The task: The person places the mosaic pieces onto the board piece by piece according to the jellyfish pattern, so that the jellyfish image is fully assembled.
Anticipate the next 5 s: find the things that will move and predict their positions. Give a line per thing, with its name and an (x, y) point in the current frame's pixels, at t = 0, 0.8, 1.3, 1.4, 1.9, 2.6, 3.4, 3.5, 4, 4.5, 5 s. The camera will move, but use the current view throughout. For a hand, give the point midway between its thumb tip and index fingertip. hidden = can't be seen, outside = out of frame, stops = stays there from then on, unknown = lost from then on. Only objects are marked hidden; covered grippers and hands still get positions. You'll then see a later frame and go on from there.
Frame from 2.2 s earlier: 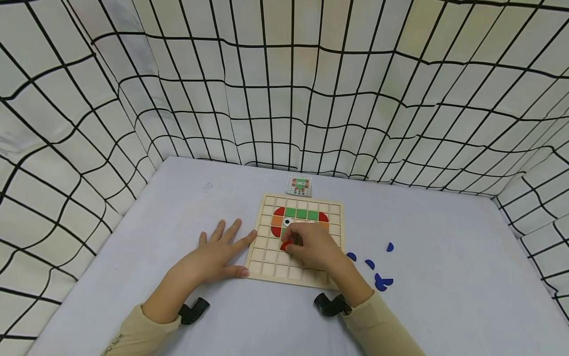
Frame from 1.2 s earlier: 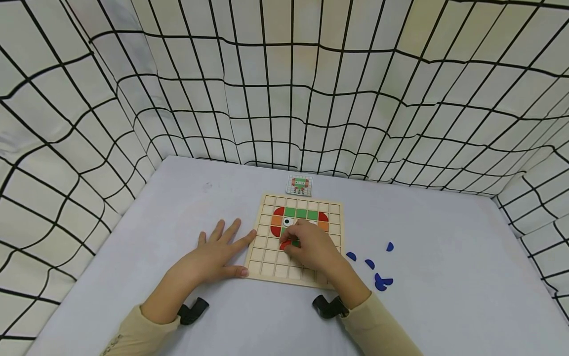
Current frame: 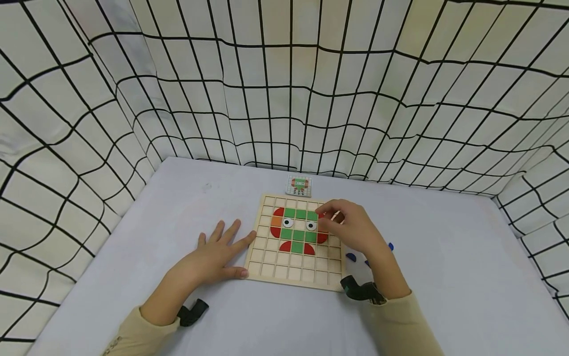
blue semicircle mosaic piece: (391, 246) (391, 246) (391, 246) (391, 246) (390, 245) (376, 244) (347, 241) (344, 242) (333, 233) (318, 243) (310, 255)
right hand: (306, 217) (364, 211) (374, 235) (374, 238) (374, 245) (362, 244) (336, 242) (333, 242) (322, 234) (307, 245) (299, 256)

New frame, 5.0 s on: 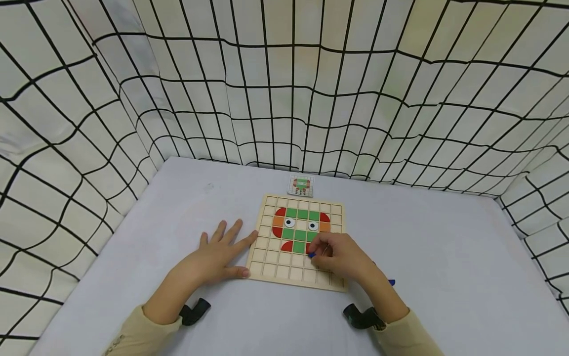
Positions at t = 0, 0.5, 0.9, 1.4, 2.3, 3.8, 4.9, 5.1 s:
right hand: (301, 256) (302, 257) (300, 259) (299, 261) (299, 261) (343, 238) (342, 255) (342, 255)

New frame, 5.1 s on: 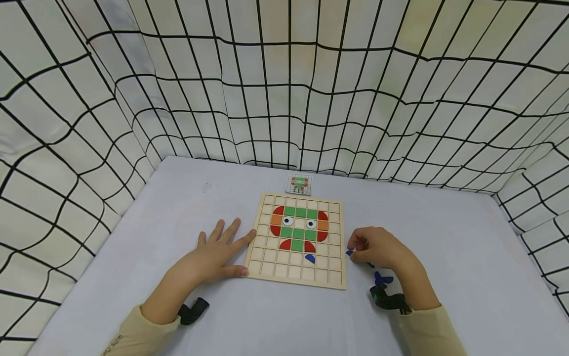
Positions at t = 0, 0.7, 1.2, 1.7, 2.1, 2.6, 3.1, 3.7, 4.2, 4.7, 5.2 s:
blue semicircle mosaic piece: (349, 252) (349, 250) (346, 241) (329, 247) (316, 256) (310, 264) (308, 267) (306, 269) (306, 270) stops
right hand: (340, 253) (339, 251) (335, 242) (318, 247) (307, 257) (300, 266) (298, 268) (297, 267) (299, 269) (300, 268) (316, 251)

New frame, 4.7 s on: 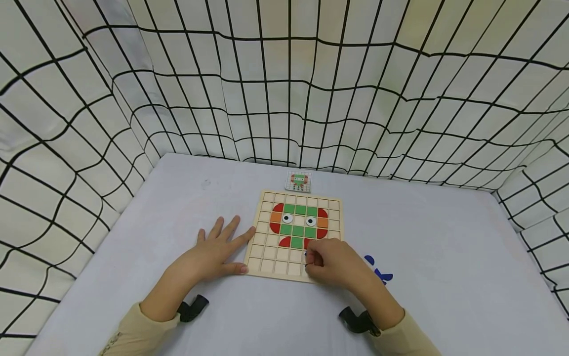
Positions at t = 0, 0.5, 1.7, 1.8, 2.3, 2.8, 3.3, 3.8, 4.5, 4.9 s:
blue semicircle mosaic piece: (370, 259) hidden (371, 261) (367, 257) (366, 256) (359, 250) (344, 239) (324, 237) (308, 247) (301, 248)
right hand: (300, 265) (316, 248) (354, 253) (353, 256) (352, 257) (347, 251) (330, 241) (313, 240) (297, 248) (290, 246)

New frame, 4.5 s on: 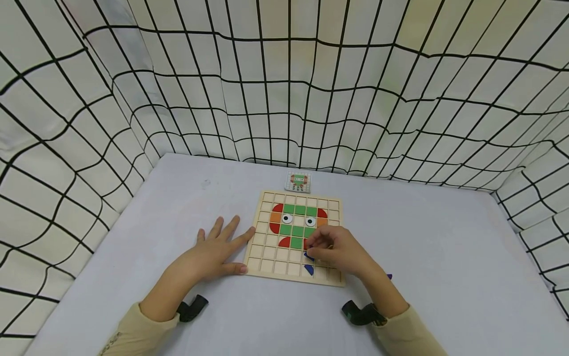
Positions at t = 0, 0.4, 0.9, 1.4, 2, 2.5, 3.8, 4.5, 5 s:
blue semicircle mosaic piece: (308, 247) (301, 249) (294, 256) stops
blue semicircle mosaic piece: hidden hidden hidden hidden hidden hidden hidden (367, 263) (361, 237)
blue semicircle mosaic piece: hidden hidden hidden hidden hidden hidden hidden (363, 266) (349, 247)
blue semicircle mosaic piece: hidden hidden hidden hidden hidden hidden hidden (359, 260) (358, 239)
right hand: (296, 248) (290, 247) (283, 254) (282, 253) (283, 252) (282, 254) (361, 243) (350, 267) (346, 241)

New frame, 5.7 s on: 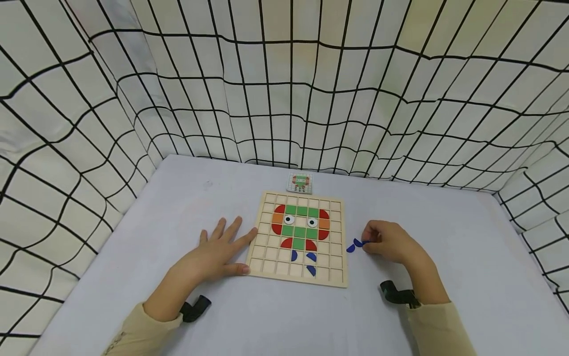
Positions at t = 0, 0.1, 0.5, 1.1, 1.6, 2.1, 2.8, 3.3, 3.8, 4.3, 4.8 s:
blue semicircle mosaic piece: (365, 242) (366, 242) (361, 238) (358, 227) (343, 232) (321, 245) (304, 257) (295, 263) (292, 269) stops
right hand: (354, 243) (353, 243) (351, 237) (345, 228) (329, 233) (309, 245) (294, 254) (286, 260) (282, 264) (290, 270) (304, 250)

